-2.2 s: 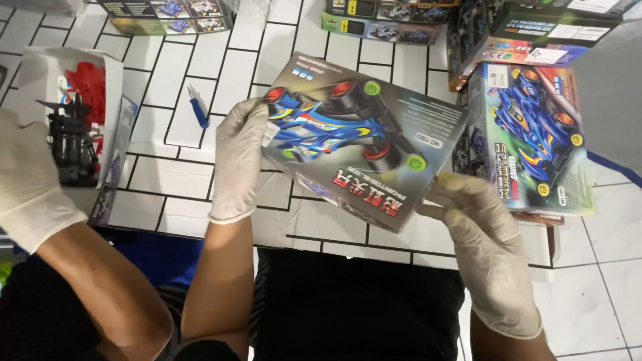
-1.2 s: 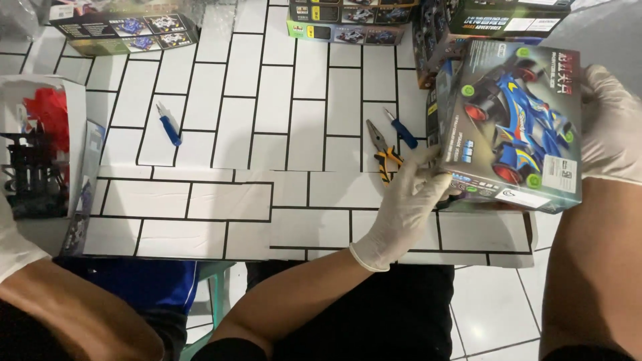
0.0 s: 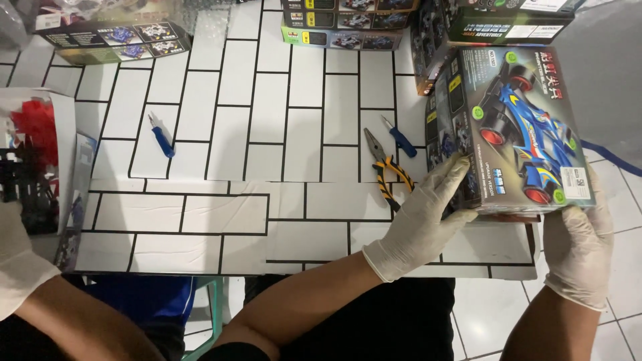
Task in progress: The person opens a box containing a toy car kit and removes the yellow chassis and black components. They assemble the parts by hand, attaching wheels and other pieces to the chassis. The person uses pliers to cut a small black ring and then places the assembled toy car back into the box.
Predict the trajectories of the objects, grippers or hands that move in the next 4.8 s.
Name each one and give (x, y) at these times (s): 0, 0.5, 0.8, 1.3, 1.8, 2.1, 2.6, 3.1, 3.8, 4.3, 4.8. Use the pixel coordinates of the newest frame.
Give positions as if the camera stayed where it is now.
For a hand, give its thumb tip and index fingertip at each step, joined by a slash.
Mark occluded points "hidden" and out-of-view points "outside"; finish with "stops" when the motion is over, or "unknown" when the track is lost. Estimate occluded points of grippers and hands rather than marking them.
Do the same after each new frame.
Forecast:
box lid with white race car picture: hidden hidden hidden outside outside outside (264, 120) (269, 172) (275, 174) (271, 178) (268, 185)
gray cardboard box tray: hidden hidden hidden hidden hidden hidden (240, 190) (256, 229) hidden hidden hidden
left hand: (474, 213)/(467, 160) (443, 197)/(426, 136) (318, 93)/(318, 60) outside outside outside (201, 147)/(195, 143) (221, 200)/(212, 193) (230, 178)/(219, 168) (229, 176)/(213, 158) (226, 183)/(212, 158)

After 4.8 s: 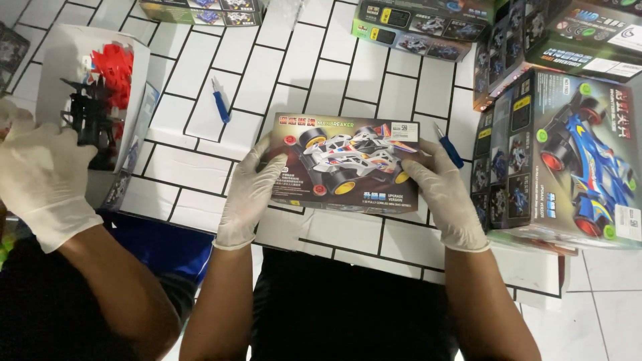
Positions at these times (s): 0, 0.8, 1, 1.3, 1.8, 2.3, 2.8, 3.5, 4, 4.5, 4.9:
box lid with white race car picture: (344, 162) (341, 162) (340, 160) (341, 157) (348, 159) (350, 159) (358, 155) (370, 116) (367, 66) (354, 87) (351, 93)
left hand: (298, 154)/(285, 129) (298, 144)/(288, 143) (301, 144)/(289, 144) (301, 147)/(295, 144) (304, 151)/(296, 143) (302, 160)/(290, 137) (310, 148)/(299, 131) (298, 91)/(295, 81) (300, 95)/(298, 62) (306, 116)/(307, 96) (298, 120)/(293, 107)
right hand: (394, 159)/(408, 142) (391, 157)/(405, 142) (394, 154)/(408, 140) (391, 151)/(401, 138) (395, 153)/(405, 139) (393, 155)/(409, 140) (400, 143)/(415, 130) (453, 129)/(439, 104) (429, 103)/(441, 84) (401, 122)/(417, 107) (401, 142)/(420, 110)

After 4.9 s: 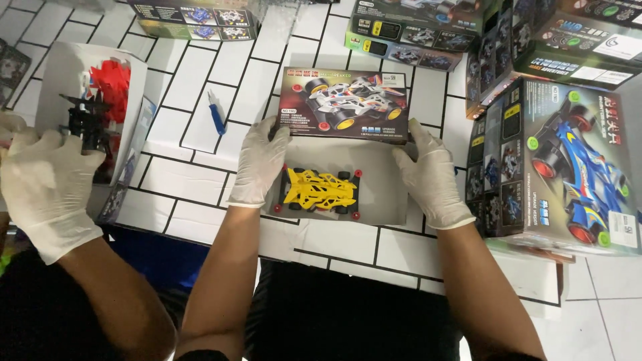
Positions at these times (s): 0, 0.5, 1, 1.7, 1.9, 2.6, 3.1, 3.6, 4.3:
yellow toy car body shell: (319, 190) (319, 190) (319, 190) (319, 190) (319, 190) (324, 196) (328, 177) (331, 176) (334, 177)
black toy car chassis: (320, 193) (320, 193) (320, 193) (320, 193) (320, 193) (329, 201) (338, 175) stops
small red roller: (356, 216) (356, 216) (356, 216) (356, 216) (356, 216) (355, 221) hidden hidden (362, 187)
left hand: (291, 130)/(286, 117) (287, 142)/(282, 114) (284, 142)/(283, 116) (284, 142)/(282, 121) (287, 156)/(283, 130) (328, 217)/(328, 176) (335, 199)/(321, 160) (338, 199)/(333, 156) (340, 201)/(334, 159)
right hand: (394, 150)/(413, 118) (413, 161)/(408, 143) (420, 167)/(433, 156) (397, 157)/(399, 133) (373, 174)/(365, 154) (362, 179)/(359, 169) (366, 190)/(373, 183) (366, 195)/(374, 191) (367, 197)/(373, 187)

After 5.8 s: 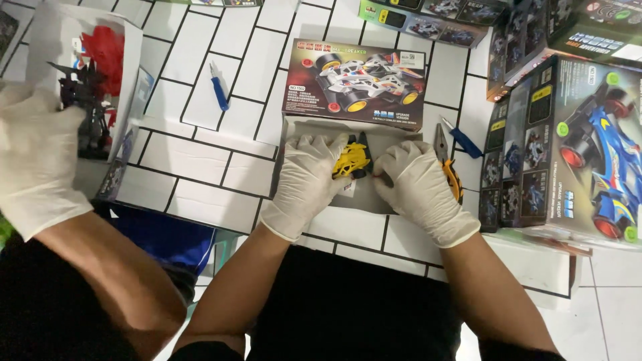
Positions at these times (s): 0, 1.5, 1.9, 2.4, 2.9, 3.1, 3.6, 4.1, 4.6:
yellow toy car body shell: (344, 158) (390, 140) (348, 129) (333, 126) (326, 125) (323, 124) (320, 118) (327, 123) (316, 117)
black toy car chassis: (352, 157) (390, 137) (346, 131) (329, 127) (322, 126) (320, 125) (317, 121) (323, 126) (312, 119)
small red roller: hidden hidden (344, 186) (338, 185) (326, 188) (324, 186) (326, 180) (365, 165) hidden
small red roller: hidden hidden (393, 166) (382, 157) (368, 159) (366, 158) hidden hidden hidden
left hand: (346, 183)/(342, 139) (388, 156)/(343, 99) (367, 149)/(356, 132) (359, 149)/(346, 126) (353, 140)/(338, 119) (349, 137)/(334, 116) (343, 134)/(328, 115) (361, 128)/(329, 105) (347, 123)/(318, 106)
right hand: (374, 184)/(382, 173) (398, 141)/(399, 129) (404, 140)/(395, 132) (381, 159)/(385, 155) (378, 166)/(372, 158) (370, 170)/(367, 150) (375, 169)/(369, 151) (367, 169)/(370, 163) (376, 166)/(371, 161)

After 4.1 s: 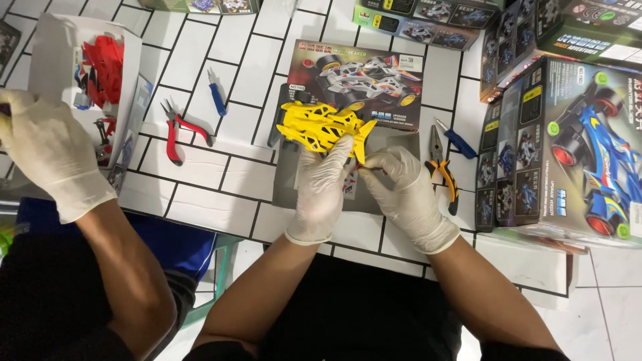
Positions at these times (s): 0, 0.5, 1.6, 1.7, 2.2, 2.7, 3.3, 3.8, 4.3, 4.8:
yellow toy car body shell: (323, 127) (312, 121) (338, 140) (339, 140) (335, 134) (338, 136) (314, 133) (346, 145) (358, 145) (360, 170)
black toy car chassis: (319, 130) (308, 123) (334, 143) (335, 143) (331, 138) (334, 139) (310, 136) (339, 153) (256, 129) (330, 144)
small black toy wheel: hidden hidden hidden hidden hidden hidden hidden hidden (257, 91) (343, 103)
left hand: (356, 131)/(325, 109) (342, 127)/(314, 111) (364, 150)/(349, 132) (359, 138)/(344, 128) (340, 133)/(330, 127) (342, 140)/(333, 132) (318, 131)/(309, 122) (305, 115)/(335, 121) (234, 101)/(260, 108) (319, 116)/(336, 121)
right hand: (364, 172)/(366, 166) (372, 169)/(367, 164) (345, 194)/(363, 137) (345, 197)/(367, 137) (361, 170)/(376, 156) (365, 167)/(376, 160) (373, 167)/(380, 161) (367, 172)/(369, 155) (376, 172)/(377, 158) (393, 159)/(373, 141)

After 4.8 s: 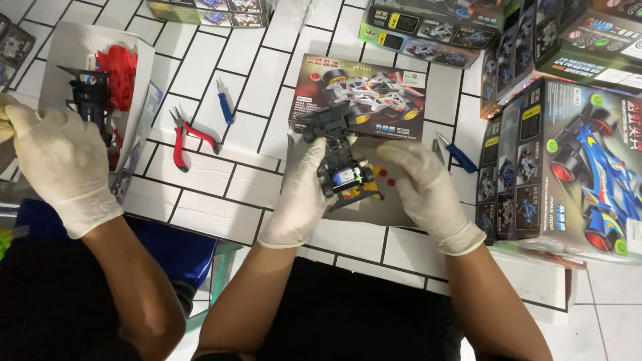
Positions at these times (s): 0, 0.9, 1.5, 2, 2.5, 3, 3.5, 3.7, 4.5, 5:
black toy car chassis: (337, 155) (371, 185) (373, 193) (347, 171) (340, 174) (333, 175) stops
small black toy wheel: (350, 116) (398, 163) (398, 172) (417, 153) (399, 162) (401, 169) (398, 164) (400, 170) (394, 175) (394, 173)
left hand: (327, 128)/(342, 133) (376, 156)/(375, 148) (375, 152)/(379, 154) (348, 128)/(351, 129) (340, 143)/(326, 128) (402, 168)/(399, 168) (406, 149)/(409, 157) (398, 154)/(408, 162) (387, 167)/(398, 167) (392, 169)/(400, 165)
right hand: (396, 171)/(378, 153) (389, 168)/(393, 159) (394, 165)/(378, 174) (407, 156)/(404, 143) (386, 170)/(397, 151) (382, 178)/(398, 156) (398, 169)/(402, 154) (401, 177)/(404, 163) (397, 178)/(398, 168) (399, 177)/(400, 168)

